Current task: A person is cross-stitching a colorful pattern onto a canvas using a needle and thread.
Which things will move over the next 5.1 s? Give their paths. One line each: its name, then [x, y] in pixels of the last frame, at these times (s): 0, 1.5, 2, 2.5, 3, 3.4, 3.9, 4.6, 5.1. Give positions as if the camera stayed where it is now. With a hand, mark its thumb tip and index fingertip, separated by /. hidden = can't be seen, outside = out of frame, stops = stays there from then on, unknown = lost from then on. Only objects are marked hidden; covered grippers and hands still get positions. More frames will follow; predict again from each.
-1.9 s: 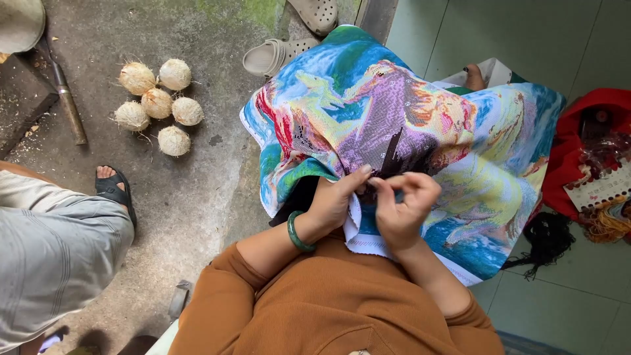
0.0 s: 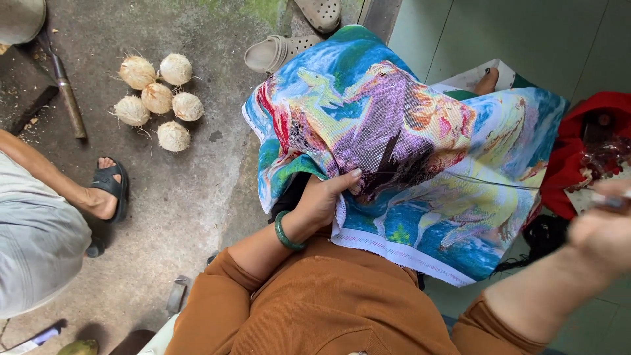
needle with dark thread: hidden [361, 185] [362, 184] [362, 183] [362, 179] [361, 178] [362, 177] [374, 173] [471, 187]
left hand: [359, 171]/[357, 165] [360, 168]/[356, 164] [362, 167]/[356, 160] [362, 171]/[353, 159] [370, 164]/[366, 168] [364, 165]/[362, 163] [363, 166]/[361, 164] [372, 166]/[368, 161] [361, 167]/[360, 167]

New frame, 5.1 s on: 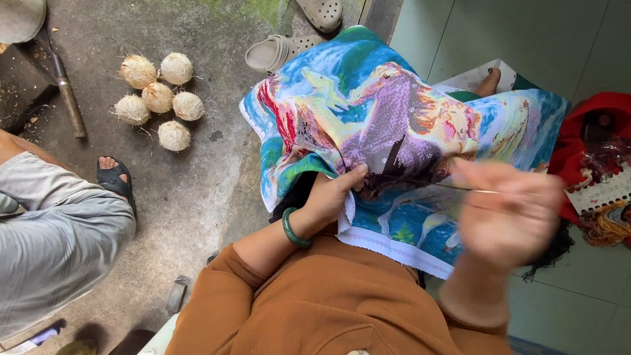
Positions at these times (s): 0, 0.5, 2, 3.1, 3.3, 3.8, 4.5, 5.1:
needle with dark thread: [477, 190] [616, 208] [368, 185] [368, 187] [368, 187] [369, 183] stops
left hand: [365, 169]/[364, 169] [363, 162]/[350, 155] [363, 164]/[362, 165] [362, 166]/[362, 166] [363, 164]/[362, 164] [364, 165]/[362, 163] [370, 168]/[369, 171] [377, 164]/[373, 163]
right hand: [516, 193]/[502, 201] [607, 223]/[602, 225] [372, 188]/[373, 185] [373, 190]/[375, 186] [374, 190]/[375, 186] [374, 187]/[377, 184] stops

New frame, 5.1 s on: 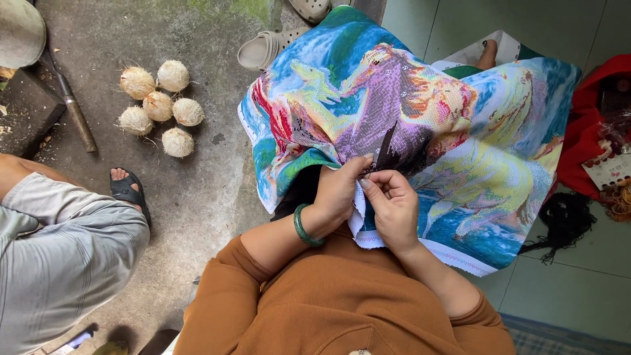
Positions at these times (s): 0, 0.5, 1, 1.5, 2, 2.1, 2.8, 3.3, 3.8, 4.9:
colorful horse-pattern cross-stitch canvas: [404, 141] [403, 142] [406, 142] [403, 141] [403, 142] [403, 142] [403, 141] [397, 145] stops
needle with dark thread: [363, 177] [363, 177] [366, 178] [364, 176] [365, 175] [365, 175] [376, 172] [375, 161] [389, 143] outside
left hand: [367, 156]/[364, 156] [369, 159]/[367, 157] [372, 152]/[369, 151] [372, 159]/[366, 151] [371, 161]/[367, 154] [371, 161]/[368, 154] [373, 160]/[369, 153] [359, 162]/[352, 151] [355, 175]/[352, 165] [354, 159]/[346, 148]
right hand: [364, 179]/[367, 177] [367, 179]/[369, 178] [367, 182]/[371, 179] [368, 177]/[371, 176] [368, 176]/[370, 177] [368, 177]/[371, 177] [374, 172]/[403, 173] [379, 164]/[380, 144] [395, 156]/[393, 171] [609, 157]/[599, 156]

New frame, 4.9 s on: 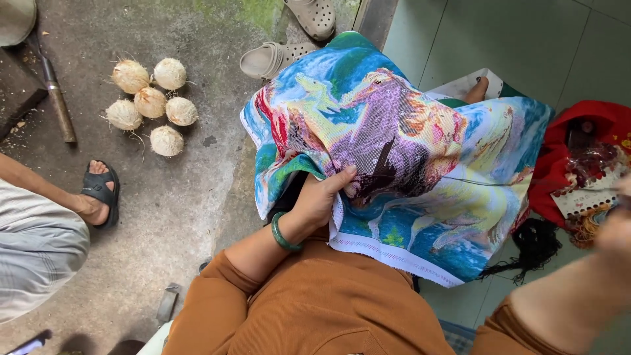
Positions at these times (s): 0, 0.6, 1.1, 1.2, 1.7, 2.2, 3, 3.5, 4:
needle with dark thread: [622, 198] [370, 181] [371, 180] [372, 180] [373, 181] [369, 182] [370, 188] stops
left hand: [361, 168]/[350, 157] [363, 171]/[352, 162] [365, 172]/[354, 159] [366, 173]/[354, 158] [361, 179]/[353, 166] [363, 190]/[357, 177] [356, 178]/[349, 167] [356, 178]/[352, 165] [357, 173]/[351, 159]
right hand: [587, 182]/[579, 181] [379, 186]/[375, 178] [383, 185]/[377, 177] [383, 184]/[378, 176] [384, 176]/[380, 178] [374, 180]/[391, 171] [605, 282]/[551, 264] [381, 194]/[377, 185] [380, 189]/[372, 182]

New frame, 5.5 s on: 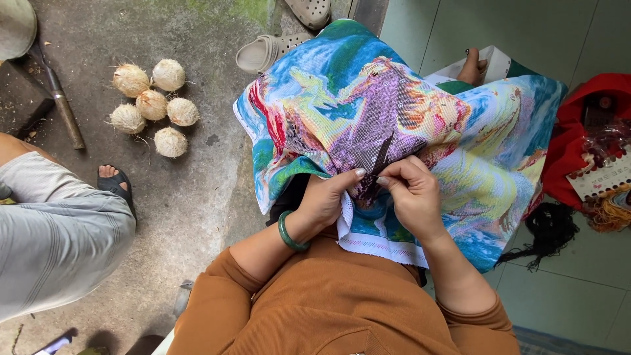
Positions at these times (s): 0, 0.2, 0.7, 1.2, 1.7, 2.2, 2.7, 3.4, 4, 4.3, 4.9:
needle with dark thread: [374, 178] [367, 178] [552, 196] [441, 186] [367, 179] [364, 177] [364, 176] [367, 178] [368, 179] [365, 181] [346, 196]
left hand: [364, 173]/[357, 158] [365, 181]/[358, 165] [359, 183]/[352, 185] [357, 180]/[351, 174] [355, 180]/[348, 171] [357, 176]/[349, 163] [363, 175]/[353, 160] [358, 178]/[349, 163] [357, 175]/[349, 162] [357, 178]/[350, 164] [357, 185]/[353, 167]
right hand: [381, 175]/[381, 177] [372, 174]/[387, 159] [615, 214]/[577, 206] [602, 177]/[599, 174] [377, 184]/[373, 176] [379, 183]/[371, 174] [379, 180]/[369, 172] [378, 179]/[371, 173] [376, 175]/[375, 179] [370, 176]/[373, 179] [355, 187]/[353, 197]

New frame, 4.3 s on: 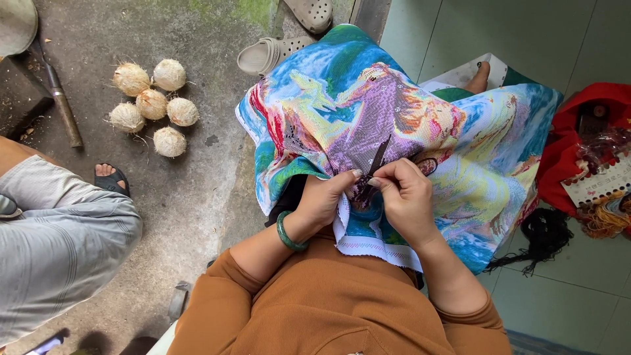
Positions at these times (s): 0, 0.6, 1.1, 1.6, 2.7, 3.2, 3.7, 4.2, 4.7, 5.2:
needle with dark thread: [368, 179] [351, 193] [367, 186] [382, 180] [368, 175] [369, 178] [358, 191] [364, 184] [369, 178] [369, 179]
left hand: [360, 177]/[353, 164] [360, 183]/[357, 166] [357, 178]/[351, 166] [354, 171]/[346, 155] [353, 179]/[346, 166] [359, 173]/[351, 160] [356, 185]/[351, 181] [355, 183]/[347, 169] [353, 179]/[347, 166] [353, 177]/[348, 163]
right hand: [373, 175]/[376, 178] [360, 184]/[358, 194] [621, 193]/[593, 207] [400, 178]/[389, 175] [378, 177]/[373, 171] [376, 173]/[375, 175] [362, 186]/[365, 194] [620, 260]/[608, 258] [378, 185]/[374, 176] [381, 181]/[374, 174]

